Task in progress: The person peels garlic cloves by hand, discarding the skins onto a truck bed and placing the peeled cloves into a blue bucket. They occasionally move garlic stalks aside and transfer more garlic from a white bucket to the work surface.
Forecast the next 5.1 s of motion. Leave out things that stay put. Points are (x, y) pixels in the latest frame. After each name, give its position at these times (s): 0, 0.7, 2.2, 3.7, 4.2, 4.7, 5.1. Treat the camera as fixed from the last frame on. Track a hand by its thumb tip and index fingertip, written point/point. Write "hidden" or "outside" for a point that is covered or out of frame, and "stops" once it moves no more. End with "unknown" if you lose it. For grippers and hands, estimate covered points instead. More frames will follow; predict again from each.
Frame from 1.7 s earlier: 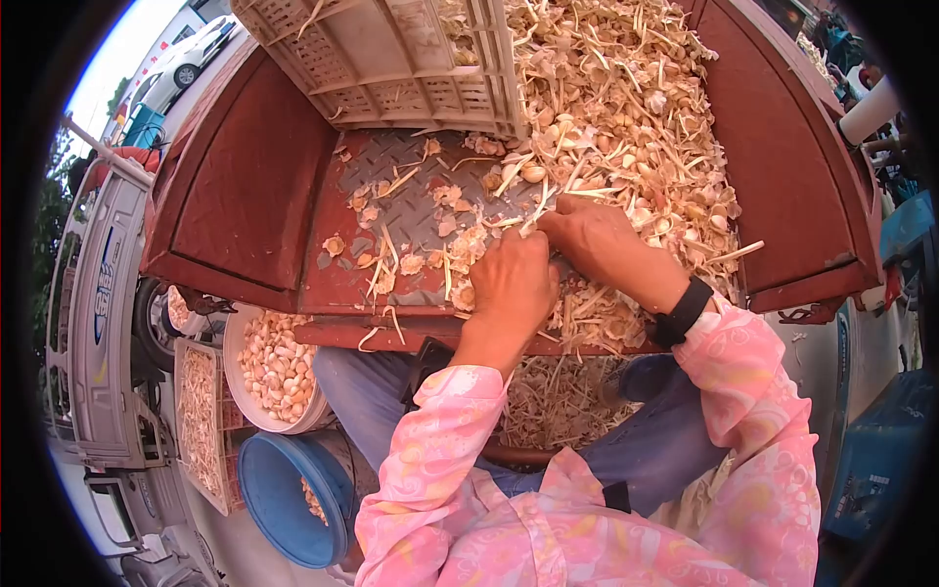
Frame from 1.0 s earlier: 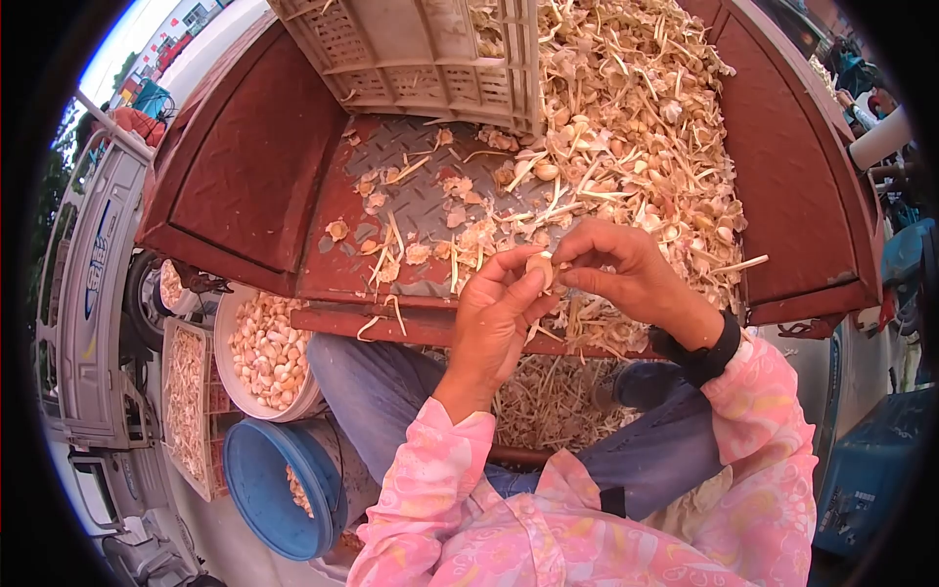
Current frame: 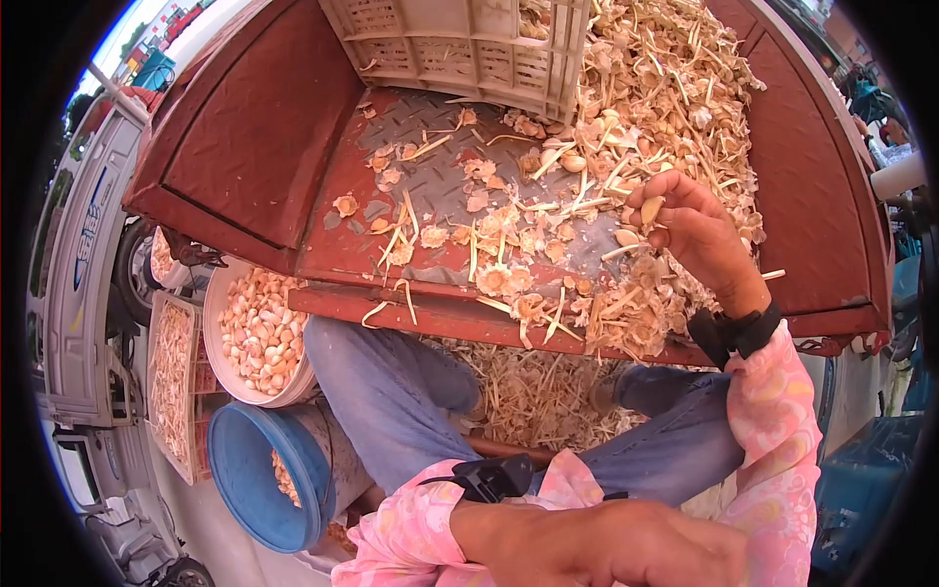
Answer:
slender tan garlic clove: (651, 211) hidden (599, 265) hidden hidden hidden hidden
cream garlic clove: hidden hidden hidden hidden hidden (651, 186) (601, 210)
left hand: outside (481, 263)/(482, 240) (609, 270)/(606, 250) (244, 313)/(241, 299) (601, 241)/(605, 225) (557, 242)/(560, 215) (582, 236)/(592, 243)
right hand: (665, 211)/(651, 191) (628, 225)/(631, 224) (607, 272)/(619, 256) (641, 193)/(628, 183) (628, 214)/(630, 208) (671, 182)/(654, 196) (614, 203)/(604, 210)

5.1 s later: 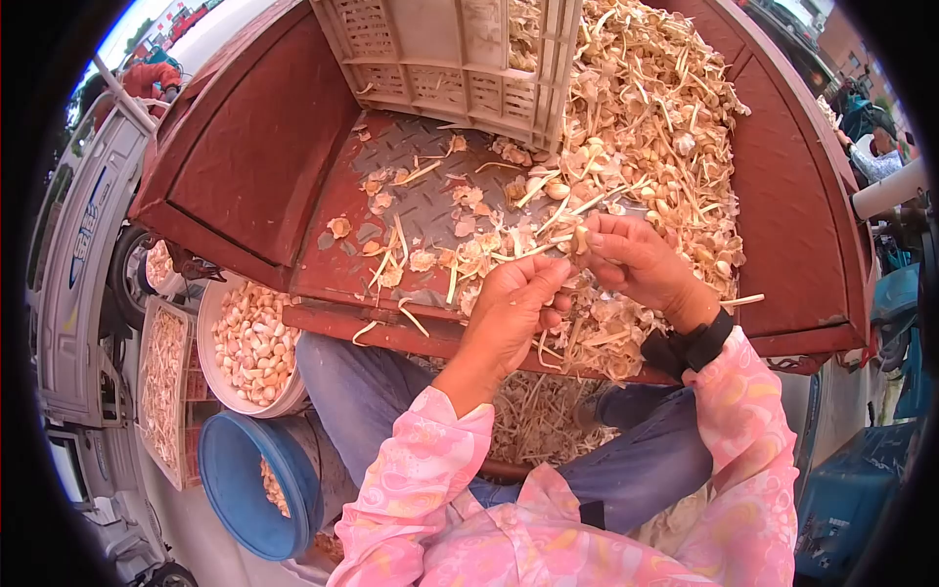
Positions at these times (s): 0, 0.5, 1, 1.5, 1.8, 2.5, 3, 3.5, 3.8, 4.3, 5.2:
cream garlic clove: (580, 239) (573, 255) (544, 287) (558, 334) hidden hidden hidden hidden (310, 427) hidden hidden
tan garlic clove: (652, 242) (649, 250) (647, 259) hidden hidden hidden (592, 244) (583, 256) (586, 252) (617, 291) (700, 420)
plump garlic clove: (558, 189) (558, 189) (558, 189) (558, 189) (558, 189) (558, 189) (558, 189) (558, 189) (558, 189) (558, 189) (553, 257)
left hand: (560, 264)/(570, 270) (566, 270)/(571, 271) (520, 252)/(560, 265) (540, 304)/(576, 319) (646, 564)/(663, 574) outside outside outside (252, 417)/(329, 393) (504, 229)/(516, 194) (539, 259)/(525, 244)
right hand: (592, 233)/(583, 239) (579, 254)/(568, 257) (636, 213)/(618, 233) (583, 257)/(570, 230) (610, 234)/(615, 224) (593, 237)/(604, 244) (595, 242)/(598, 253) (585, 253)/(585, 259) (589, 250)/(581, 251) (685, 570)/(654, 573) (690, 432)/(682, 393)

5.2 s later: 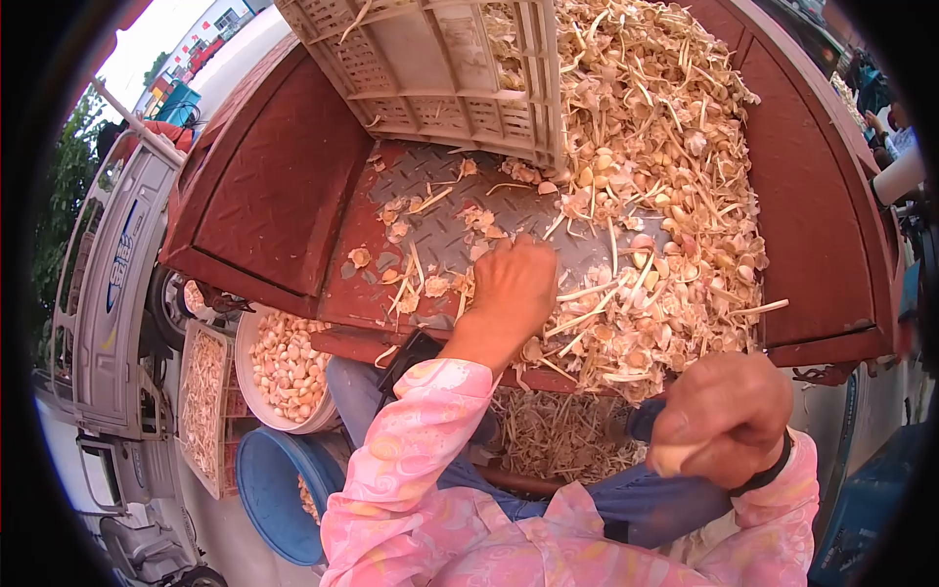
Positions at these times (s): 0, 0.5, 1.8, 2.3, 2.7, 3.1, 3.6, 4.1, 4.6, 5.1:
tan garlic clove: (672, 458) (559, 295) (552, 326) hidden hidden hidden hidden hidden hidden hidden
plump garlic clove: (559, 281) (554, 328) (528, 375) hidden hidden hidden hidden hidden hidden hidden
left hand: (549, 279)/(534, 265) (538, 293)/(562, 286) (520, 333)/(547, 329) (274, 336)/(272, 333) (506, 297)/(493, 281) (529, 310)/(523, 289) outside/(578, 580) outside outside (399, 404)/(439, 389)
right hand: (663, 469)/(650, 431) (560, 341)/(569, 318) (549, 309)/(541, 338) (529, 276)/(543, 275) (551, 310)/(552, 281) (595, 305)/(597, 281) (566, 292)/(573, 280) (556, 327)/(565, 338) (452, 395)/(470, 405) (383, 456)/(382, 442)

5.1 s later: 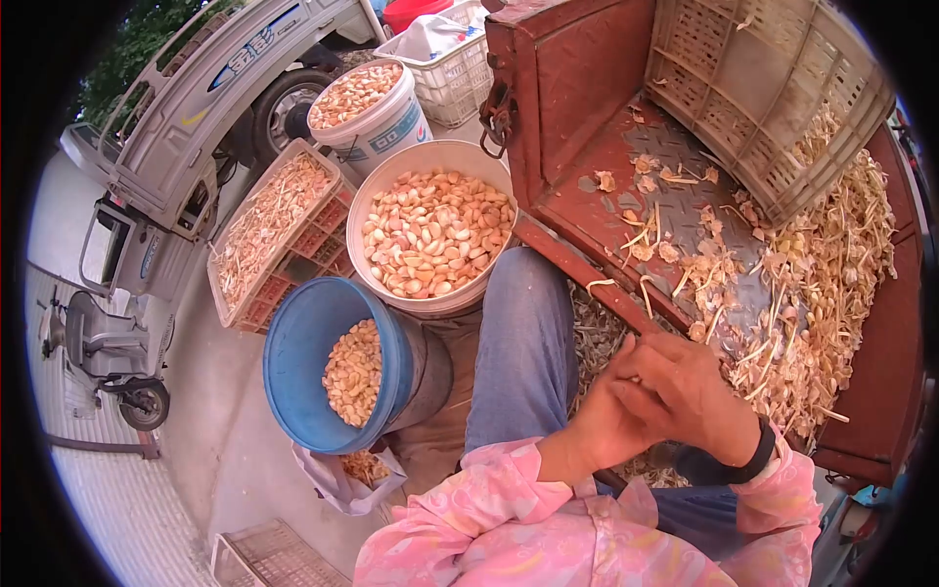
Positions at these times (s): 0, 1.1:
left hand: (624, 340)/(670, 344) (772, 388)/(784, 379)
right hand: (625, 386)/(633, 371) (744, 445)/(753, 432)

